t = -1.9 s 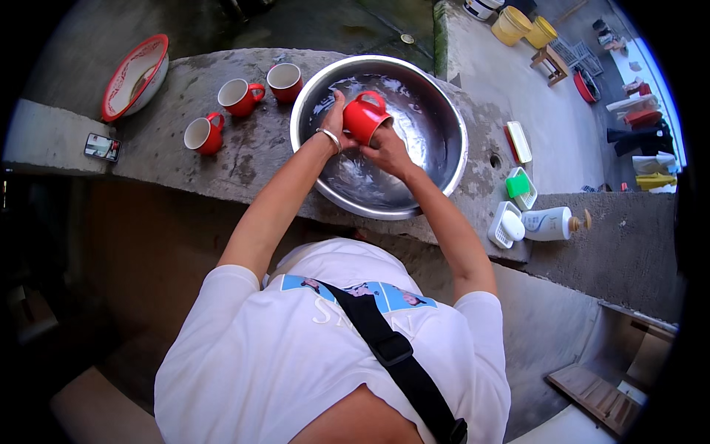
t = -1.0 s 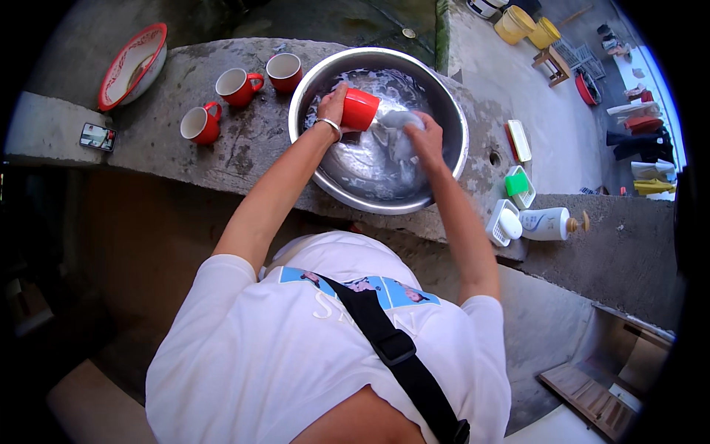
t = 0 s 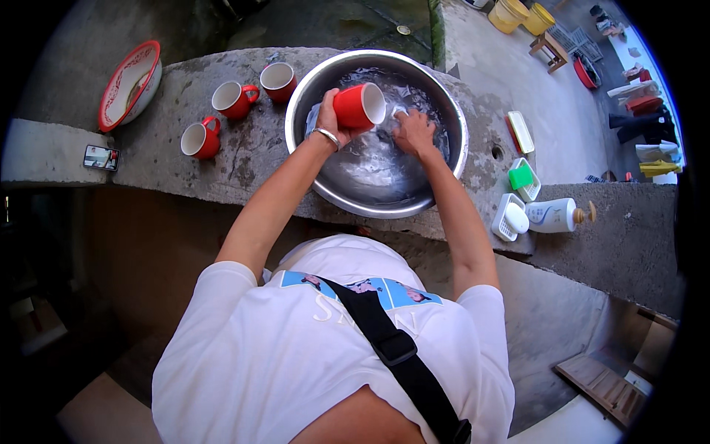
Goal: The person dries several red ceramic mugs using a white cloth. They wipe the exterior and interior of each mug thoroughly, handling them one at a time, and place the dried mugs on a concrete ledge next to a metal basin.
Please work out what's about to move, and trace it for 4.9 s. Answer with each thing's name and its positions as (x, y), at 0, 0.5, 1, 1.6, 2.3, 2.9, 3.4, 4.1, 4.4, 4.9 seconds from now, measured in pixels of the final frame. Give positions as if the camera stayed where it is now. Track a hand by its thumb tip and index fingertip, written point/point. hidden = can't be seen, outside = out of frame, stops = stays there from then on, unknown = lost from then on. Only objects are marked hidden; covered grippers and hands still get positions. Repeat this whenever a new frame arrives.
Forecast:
red ceramic mug: (358, 107) (369, 112) (334, 95) (244, 128) (241, 137) stops
white cloth: (394, 122) (432, 134) (432, 134) (380, 145) (370, 131) (394, 128) (373, 136) (383, 146) (384, 136) (380, 142)
left hand: (335, 87)/(358, 94) (347, 85)/(363, 97) (311, 78)/(323, 85) (260, 141)/(232, 123) (261, 150)/(220, 129) (265, 162)/(238, 142) (369, 120)/(396, 136) (393, 149)/(398, 145) (380, 132)/(406, 134) (394, 155)/(384, 157)
right hand: (394, 131)/(397, 117) (385, 127)/(379, 115) (390, 110)/(381, 109) (400, 135)/(408, 126) (403, 131)/(419, 135) (405, 111)/(412, 110) (376, 139)/(394, 149) (383, 98)/(384, 112) (425, 108)/(372, 102) (369, 108)/(373, 92)

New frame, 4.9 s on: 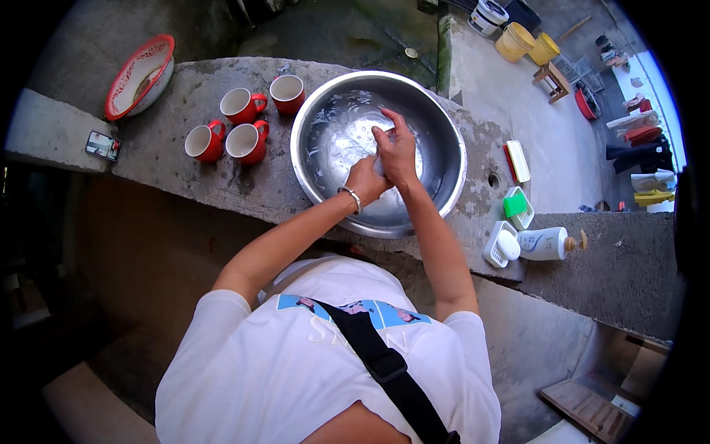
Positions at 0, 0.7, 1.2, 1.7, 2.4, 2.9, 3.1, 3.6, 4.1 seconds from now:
white cloth: (382, 162) (405, 177) (383, 160) (391, 136) (290, 135) (342, 129) (362, 129) (371, 154) (329, 168)
large metal basin: (378, 154) (378, 154) (378, 154) (378, 154) (379, 153) (417, 152) (431, 150) stops
left hand: (394, 176)/(384, 177) (405, 167)/(416, 178) (397, 178)/(389, 172) (395, 155)/(377, 129) (305, 138)/(300, 130) (356, 140)/(351, 134) (377, 142)/(371, 136) (393, 175)/(370, 154) (292, 145)/(310, 137)
right hand: (374, 128)/(380, 112) (428, 103)/(391, 107) (386, 113)/(377, 128) (387, 130)/(403, 118) (446, 184)/(457, 173) (478, 180)/(487, 172) (488, 177)/(496, 169) (432, 161)/(437, 142) (393, 163)/(386, 166)

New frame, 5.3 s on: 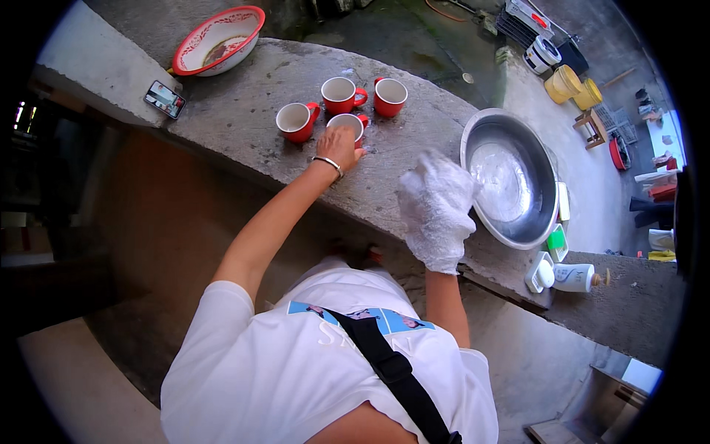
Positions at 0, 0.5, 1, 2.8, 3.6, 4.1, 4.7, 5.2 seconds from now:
red ceramic mug: (346, 130) (392, 153) (420, 190) (388, 210) (393, 215) (387, 194) (400, 194) (382, 186)
white cloth: (436, 209) (462, 189) (444, 175) (408, 197) (412, 205) (406, 191) (396, 218) (400, 198)
left hand: (361, 148)/(354, 136) (382, 149)/(386, 154) (407, 194)/(413, 192) (390, 217)/(393, 200) (372, 181)/(377, 169) (390, 197)/(389, 177) (360, 172)/(379, 161) (387, 186)/(371, 160)
right hand: (414, 199)/(431, 175) (427, 190)/(437, 169) (435, 164)/(422, 160) (429, 185)/(408, 175) (421, 179)/(408, 180) (423, 184)/(412, 190) (404, 224)/(401, 210) (427, 171)/(399, 176)

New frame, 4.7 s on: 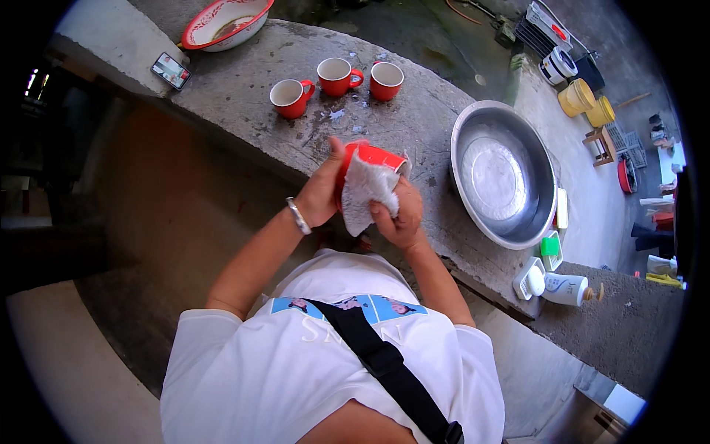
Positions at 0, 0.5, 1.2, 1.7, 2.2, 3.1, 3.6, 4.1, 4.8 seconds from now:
red ceramic mug: (372, 166) (355, 158) (368, 162) (365, 163) (364, 157) (366, 156) (365, 163) (364, 164) (387, 180)
white cloth: (368, 193) (377, 175) (393, 169) (395, 167) (380, 184) (389, 174) (393, 177) (402, 170) (418, 170)
left hand: (333, 142)/(360, 137) (362, 160)/(349, 134) (375, 184)/(361, 134) (374, 190)/(351, 125) (349, 142)/(363, 134) (370, 173)/(353, 136) (369, 178)/(363, 138) (373, 190)/(357, 144) (393, 207)/(380, 150)
right hand: (376, 199)/(375, 186) (406, 149)/(379, 154) (407, 147)/(392, 147) (405, 150)/(385, 150) (358, 201)/(358, 183) (407, 148)/(386, 149) (389, 180)/(378, 181) (384, 201)/(389, 169) (411, 152)/(391, 145)

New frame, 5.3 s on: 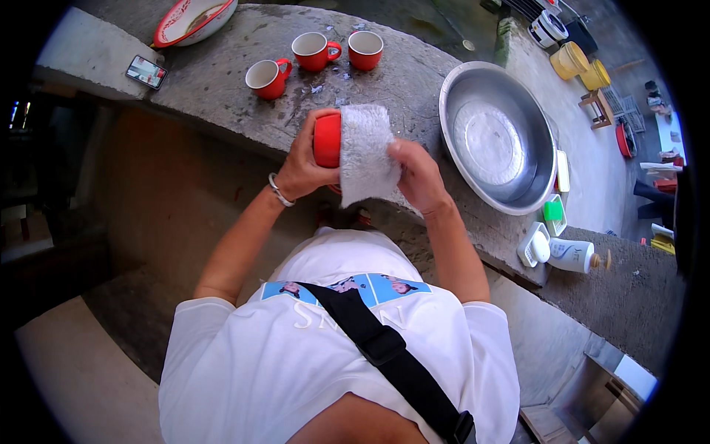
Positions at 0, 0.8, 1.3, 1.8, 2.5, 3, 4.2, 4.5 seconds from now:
red ceramic mug: (336, 142) (360, 163) (367, 142) (366, 148) (374, 146) (380, 144) (378, 156) (362, 155)
white cloth: (368, 154) (382, 200) (391, 203) (403, 197) (392, 204) (411, 190) (407, 198) (397, 189)
left hand: (353, 172)/(340, 118) (356, 161)/(366, 135) (356, 139)/(361, 99) (352, 168)/(365, 99) (349, 127)/(369, 100) (367, 153)/(370, 101) (368, 141)/(381, 111) (344, 136)/(366, 117)
right hand: (391, 140)/(367, 144) (363, 188)/(351, 174) (365, 159)/(366, 146) (358, 169)/(359, 161) (363, 175)/(360, 154) (366, 174)/(371, 144) (369, 179)/(370, 161) (357, 171)/(359, 154)

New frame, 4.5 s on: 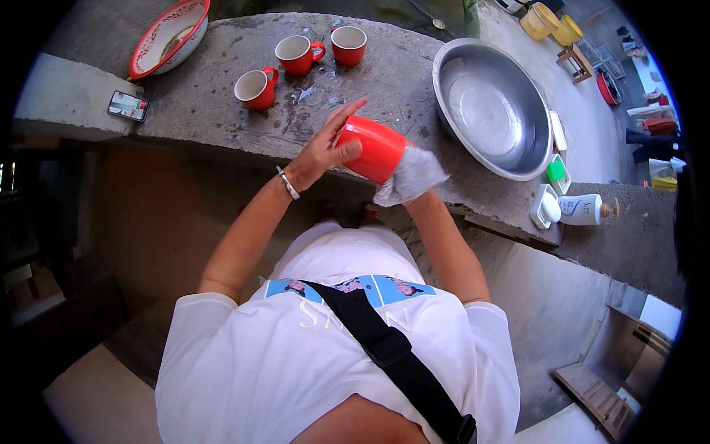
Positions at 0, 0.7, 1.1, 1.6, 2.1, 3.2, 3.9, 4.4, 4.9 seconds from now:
red ceramic mug: (372, 149) (340, 128) (355, 129) (351, 115) hidden (360, 129) (358, 127) (358, 125) (359, 153)
white cloth: (410, 176) (353, 151) (378, 141) (372, 100) (349, 93) (378, 152) (380, 153) (387, 130) (380, 142)
left hand: (355, 132)/(368, 111) (325, 103)/(339, 107) (361, 119)/(353, 102) (361, 109)/(358, 101) (336, 98)/(342, 93) (359, 157)/(351, 96) (357, 163)/(355, 96) (360, 145)/(352, 102) (348, 120)/(353, 128)
right hand: (368, 166)/(367, 149) (352, 155)/(360, 132) (381, 97)/(372, 105) (374, 105)/(372, 95) (344, 120)/(350, 96) (411, 114)/(383, 116) (406, 114)/(382, 114) (393, 127)/(376, 131) (392, 122)/(395, 146)

